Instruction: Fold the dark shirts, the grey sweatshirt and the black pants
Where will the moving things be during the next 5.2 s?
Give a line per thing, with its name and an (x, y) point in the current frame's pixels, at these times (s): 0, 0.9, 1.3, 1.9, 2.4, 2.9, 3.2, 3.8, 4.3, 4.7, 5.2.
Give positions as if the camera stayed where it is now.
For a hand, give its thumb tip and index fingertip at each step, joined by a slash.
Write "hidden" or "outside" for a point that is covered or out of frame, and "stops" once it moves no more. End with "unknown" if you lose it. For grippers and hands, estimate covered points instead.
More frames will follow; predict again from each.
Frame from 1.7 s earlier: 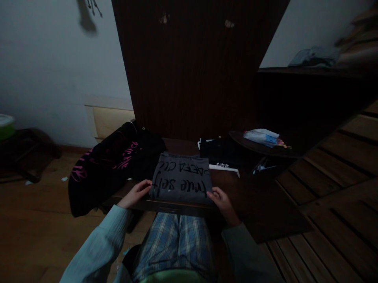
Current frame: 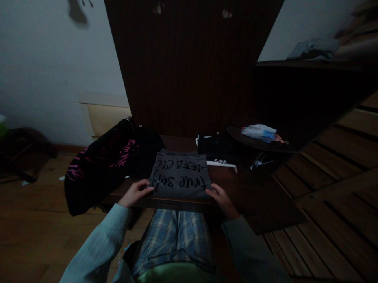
grey shirt with black lettering: (180, 175) (181, 174) (181, 176) (180, 172) (182, 170) (187, 156) (181, 171) (180, 172) (186, 166) (168, 169) (174, 168)
left hand: (155, 188)/(151, 189) (159, 175)/(154, 174) (163, 156)/(165, 149) (156, 188)/(158, 181) (157, 185)/(162, 179) (158, 138)/(158, 134) (162, 144)/(160, 145) (164, 163)/(159, 149) (174, 187)/(174, 179) unknown
right hand: (205, 189)/(208, 193) (202, 158)/(202, 155) (202, 155)/(201, 155) (203, 183)/(198, 180) (207, 189)/(199, 180) (217, 138)/(216, 135) (203, 146)/(203, 145) (197, 172)/(198, 168) (197, 145)/(192, 143) (164, 148)/(158, 146) (195, 176)/(201, 182)

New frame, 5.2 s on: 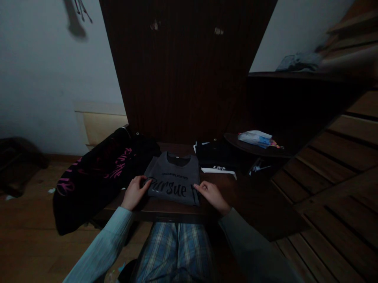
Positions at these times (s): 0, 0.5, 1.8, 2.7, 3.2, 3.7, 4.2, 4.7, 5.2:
grey shirt with black lettering: (172, 178) (172, 178) (172, 177) (179, 169) (182, 176) stops
left hand: (151, 180)/(148, 180) (148, 181)/(146, 184) (154, 170)/(149, 174) (157, 174)/(155, 175) (157, 178)/(156, 182) (161, 191)/(158, 187) (164, 191)/(161, 188) (164, 193)/(160, 196) (168, 165)/(163, 171)
right hand: (194, 185)/(201, 191) (197, 192)/(202, 197) (201, 173)/(201, 173) (193, 161)/(197, 153) (201, 168)/(202, 168) (201, 170)/(201, 171) (200, 170)/(200, 171) (201, 170)/(203, 171) (199, 161)/(200, 162)

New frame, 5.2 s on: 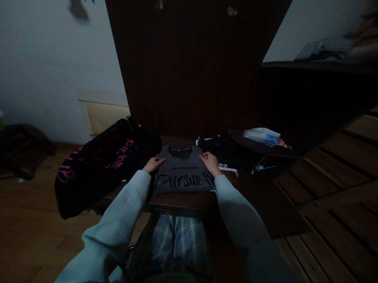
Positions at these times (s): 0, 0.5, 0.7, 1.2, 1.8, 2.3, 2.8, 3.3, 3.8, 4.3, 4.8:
grey shirt with black lettering: (183, 170) (182, 170) (182, 169) (182, 169) (193, 146) (218, 136) (220, 147) (215, 148) (215, 149) (219, 150) (219, 150)
black shirt with pink lettering: (108, 163) (108, 163) (108, 163) (108, 163) (108, 163) (108, 163) (108, 163) (108, 163) (108, 163) (113, 164) (118, 163)
left hand: (168, 158)/(163, 164) (161, 163)/(156, 170) (162, 176)/(154, 183) (163, 173)/(160, 161) (171, 156)/(170, 147) (199, 144)/(200, 133) (203, 148)/(206, 138) (204, 152)/(201, 148) (190, 154)/(190, 151) (149, 153)/(149, 150) (162, 160)/(163, 159)
right hand: (200, 156)/(202, 157) (201, 160)/(205, 164) (202, 164)/(206, 171) (197, 164)/(199, 154) (208, 130)/(204, 122) (237, 132)/(236, 124) (239, 146)/(236, 140) (225, 146)/(224, 142) (226, 148)/(225, 148) (195, 154)/(190, 150) (163, 156)/(164, 153)

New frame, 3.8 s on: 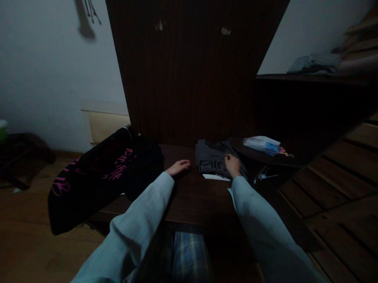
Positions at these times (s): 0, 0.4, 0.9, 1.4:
black shirt with pink lettering: (106, 175) (110, 175) (114, 175) (120, 176)
left hand: (189, 164)/(189, 160) (148, 162)/(148, 159) (161, 170)/(162, 168) (141, 178)/(142, 174)
right hand: (226, 157)/(225, 156) (195, 163)/(189, 159) (161, 166)/(163, 162) (165, 152)/(166, 155)

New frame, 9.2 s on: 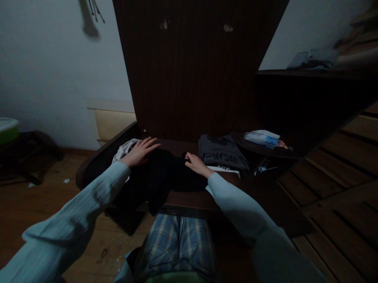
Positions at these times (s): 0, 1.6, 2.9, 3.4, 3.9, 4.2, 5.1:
black shirt with pink lettering: (162, 175) (183, 163) (163, 168) (164, 174) (184, 180) (184, 183) (190, 188)
left hand: (145, 158)/(157, 149) (177, 146)/(179, 128) (183, 167)/(183, 163) (190, 193)/(190, 194) (170, 153)/(167, 148) (173, 158)/(169, 148) (187, 192)/(187, 182)
right hand: (187, 164)/(186, 162) (204, 129)/(202, 134) (184, 175)/(186, 178) (173, 176)/(170, 170) (196, 157)/(197, 163) (194, 168)/(192, 165) (196, 175)/(193, 178)

